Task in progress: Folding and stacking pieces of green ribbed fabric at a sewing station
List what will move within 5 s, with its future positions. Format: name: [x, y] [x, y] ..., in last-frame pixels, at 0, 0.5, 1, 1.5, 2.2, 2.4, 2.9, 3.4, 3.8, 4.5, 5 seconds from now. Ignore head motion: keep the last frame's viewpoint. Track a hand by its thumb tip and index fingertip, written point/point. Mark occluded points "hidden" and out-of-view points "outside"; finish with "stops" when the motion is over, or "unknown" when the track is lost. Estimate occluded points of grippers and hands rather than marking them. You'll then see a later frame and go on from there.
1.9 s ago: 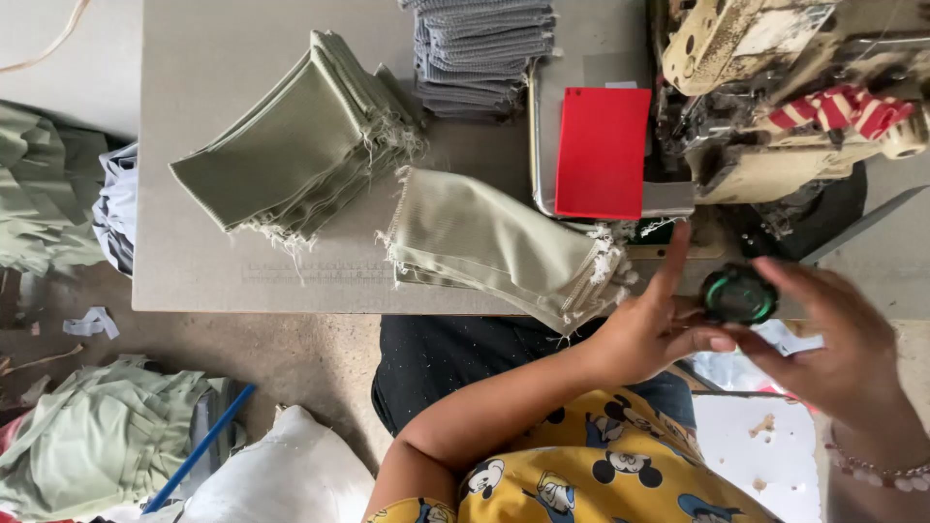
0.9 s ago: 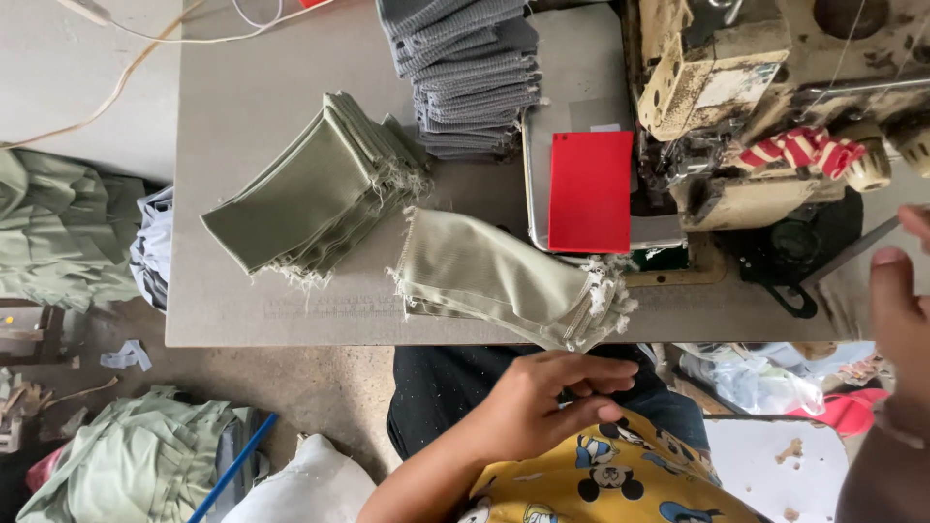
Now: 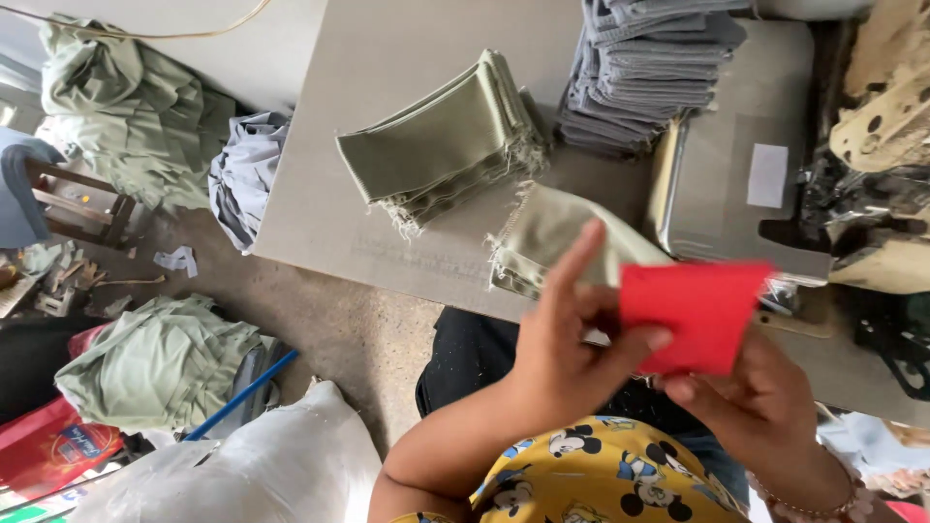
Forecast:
red rectangular card: [690, 317] [887, 487] hidden hidden hidden hidden hidden hidden hidden hidden hidden
green ribbed fabric piece: [559, 232] [559, 232] [559, 232] [559, 232] [559, 232] [559, 232] [559, 232] [559, 232] [590, 267] [594, 275] [645, 338]
left hand: [649, 330]/[591, 230] [599, 430]/[599, 371] [517, 250]/[521, 236] [491, 214]/[498, 201] [442, 281]/[454, 273] [442, 288]/[454, 282] [626, 389]/[654, 386] [622, 452]/[652, 454] [541, 271]/[563, 251] [597, 297]/[565, 261] [570, 346]/[579, 359]
right hand: [680, 394]/[706, 307] [869, 497]/[782, 399] outside/[813, 458] [834, 451]/[795, 384] [845, 353]/[838, 325] [915, 352]/[913, 322] unknown

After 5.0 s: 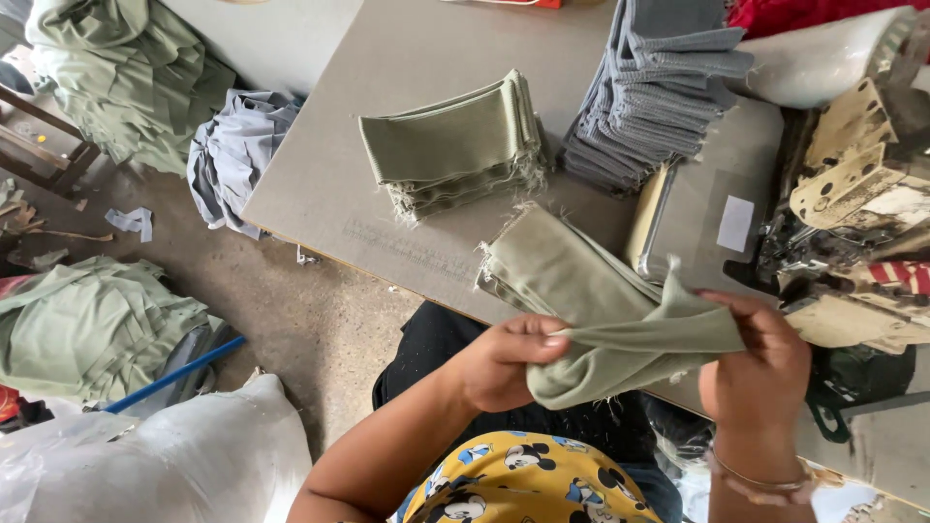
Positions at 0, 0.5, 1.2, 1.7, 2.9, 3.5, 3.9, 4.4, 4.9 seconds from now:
green ribbed fabric piece: [632, 349] [565, 324] [646, 335] [679, 350] [677, 371] [664, 374] [662, 371] [642, 366] [708, 346]
left hand: [560, 349]/[566, 363] [496, 259]/[522, 270] [535, 307]/[563, 284] [576, 313]/[582, 312] [628, 362]/[637, 281] [625, 369]/[638, 276] [634, 369]/[622, 271] [587, 333]/[630, 267] [584, 328]/[572, 319]
right hand: [702, 323]/[711, 304] [620, 417]/[614, 316] [759, 381]/[778, 263] [869, 411]/[749, 273] [797, 385]/[734, 334] [758, 387]/[708, 352] [756, 387]/[708, 355] [740, 387]/[689, 351] [833, 393]/[863, 317]

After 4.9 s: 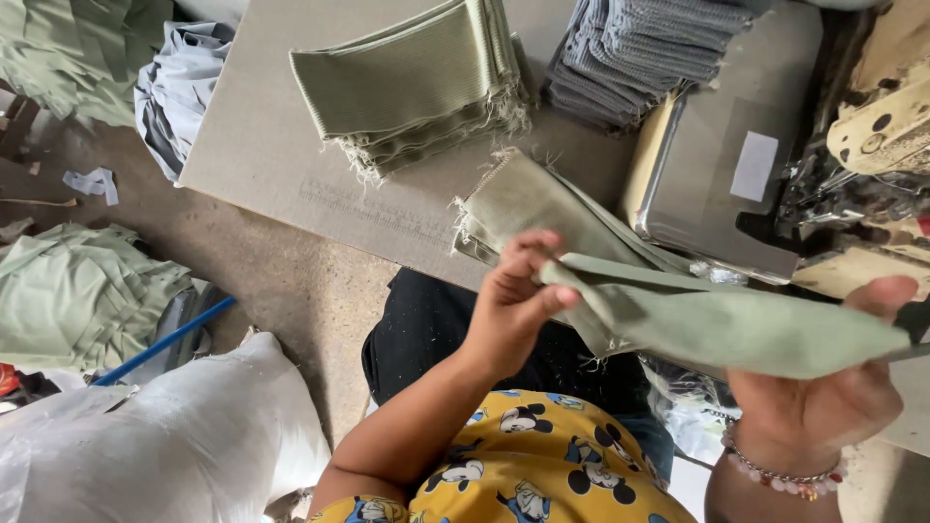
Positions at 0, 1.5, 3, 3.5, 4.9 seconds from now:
green ribbed fabric piece: [719, 323] [601, 319] [614, 253] [402, 65] [407, 69]
green ribbed fabric piece: [552, 215] [552, 215] [552, 215] [552, 215] [687, 337]
left hand: [573, 296]/[561, 286] [570, 263]/[551, 253] [488, 262]/[497, 232] [318, 114]/[306, 48] [563, 382]/[574, 368]
right hand: [857, 360]/[904, 275] [642, 374]/[637, 349] [690, 324]/[750, 240] [525, 51]/[485, 17] [710, 299]/[757, 323]

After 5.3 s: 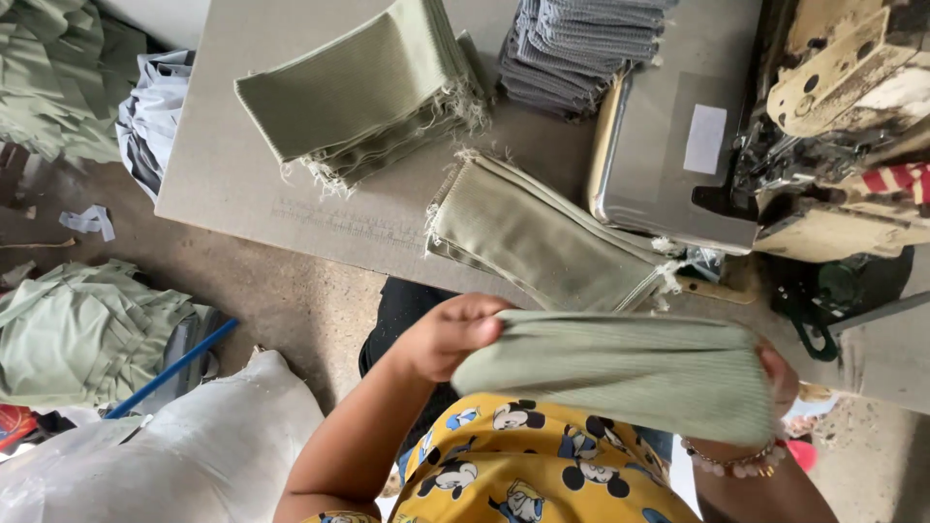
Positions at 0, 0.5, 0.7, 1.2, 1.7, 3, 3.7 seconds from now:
green ribbed fabric piece: [618, 370] [632, 352] [617, 314] [579, 301] [681, 251] [593, 318] [577, 330]
left hand: [494, 334]/[487, 354] [543, 337]/[559, 345] [517, 320]/[537, 291] [578, 321]/[570, 299] [537, 320]/[531, 294] [594, 326]/[585, 278] [597, 333]/[591, 297]
right hand: [723, 388]/[711, 340] [736, 377]/[725, 363] [698, 344]/[703, 297] [667, 333]/[725, 240] [826, 207]/[832, 221] [623, 327]/[618, 317] [609, 342]/[612, 331]

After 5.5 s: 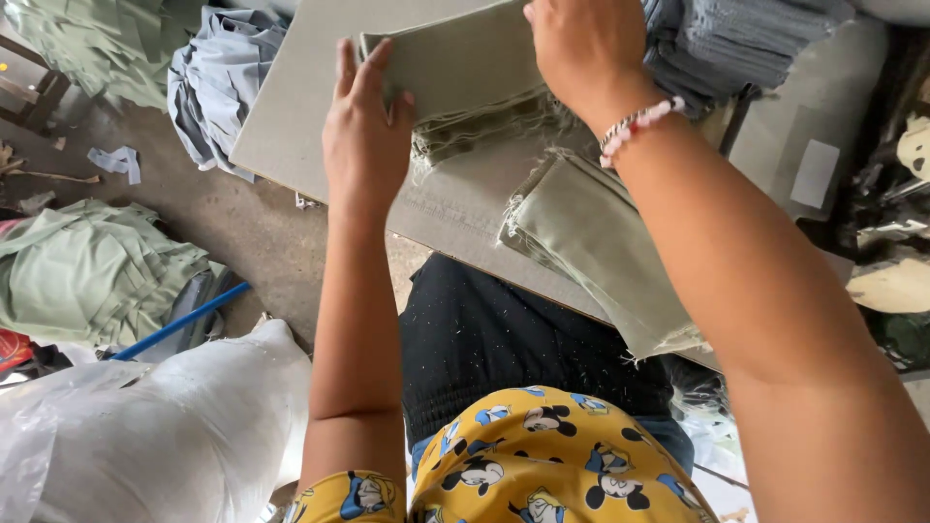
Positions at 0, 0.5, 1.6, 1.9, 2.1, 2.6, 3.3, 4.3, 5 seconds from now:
green ribbed fabric piece: [603, 254] [634, 250] [672, 323] [669, 360] [637, 346] [703, 353] [704, 343] [713, 354] [686, 338]
left hand: [400, 98]/[383, 47] [604, 286]/[591, 268] [627, 340]/[618, 321] [558, 313]/[546, 327] [575, 332]/[558, 289] [610, 288]/[626, 302] [622, 358]/[660, 311] [696, 369]/[682, 342] [665, 334]/[661, 312]
right hand: [530, 9]/[550, 36] [659, 313]/[656, 283] [698, 300]/[732, 305] [748, 374]/[758, 314] [689, 388]/[701, 314] [799, 433]/[793, 295] [776, 366]/[772, 336] [733, 355]/[744, 295] [662, 369]/[707, 264]

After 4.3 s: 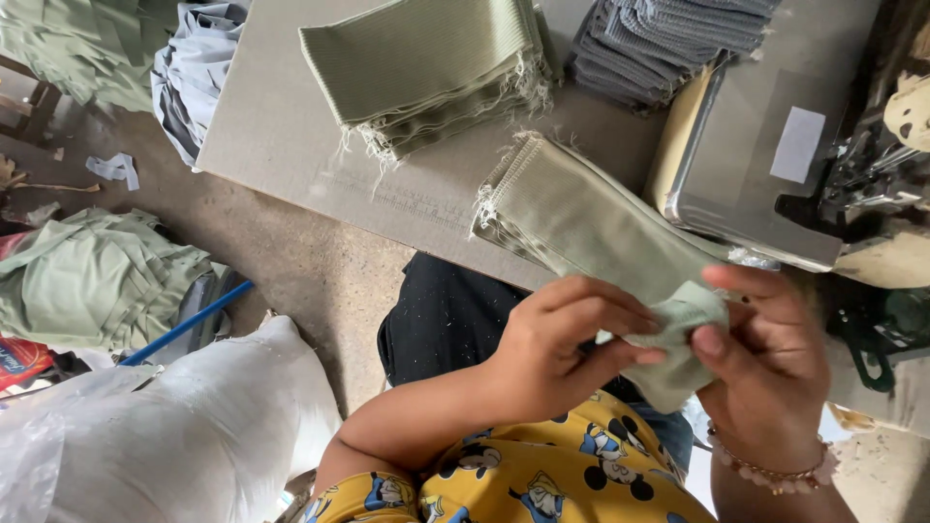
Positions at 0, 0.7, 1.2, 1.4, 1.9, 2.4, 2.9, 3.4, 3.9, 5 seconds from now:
green ribbed fabric piece: [676, 341] [651, 323] [710, 257] [639, 224] [422, 35] [421, 51] stops
green ribbed fabric piece: [599, 225] [599, 225] [599, 225] [599, 225] [599, 225] [575, 217] [616, 233] [617, 236] [630, 262] [588, 330]
left hand: [656, 358]/[642, 330] [630, 320]/[627, 297] [544, 297]/[533, 271] [478, 241]/[471, 225] [322, 49]/[334, 25] [577, 274]/[598, 243] [593, 251]/[591, 246] [616, 256]/[598, 250] [587, 285]/[608, 261] [519, 238]/[532, 249]
right hand: [703, 339]/[715, 274] [630, 356]/[669, 244] [877, 217]/[822, 247] [767, 181]/[747, 189] [494, 2]/[507, 4] [612, 229]/[611, 204] [631, 275]/[639, 258] [624, 263]/[639, 242] [689, 273]/[690, 242] [663, 434]/[656, 326]

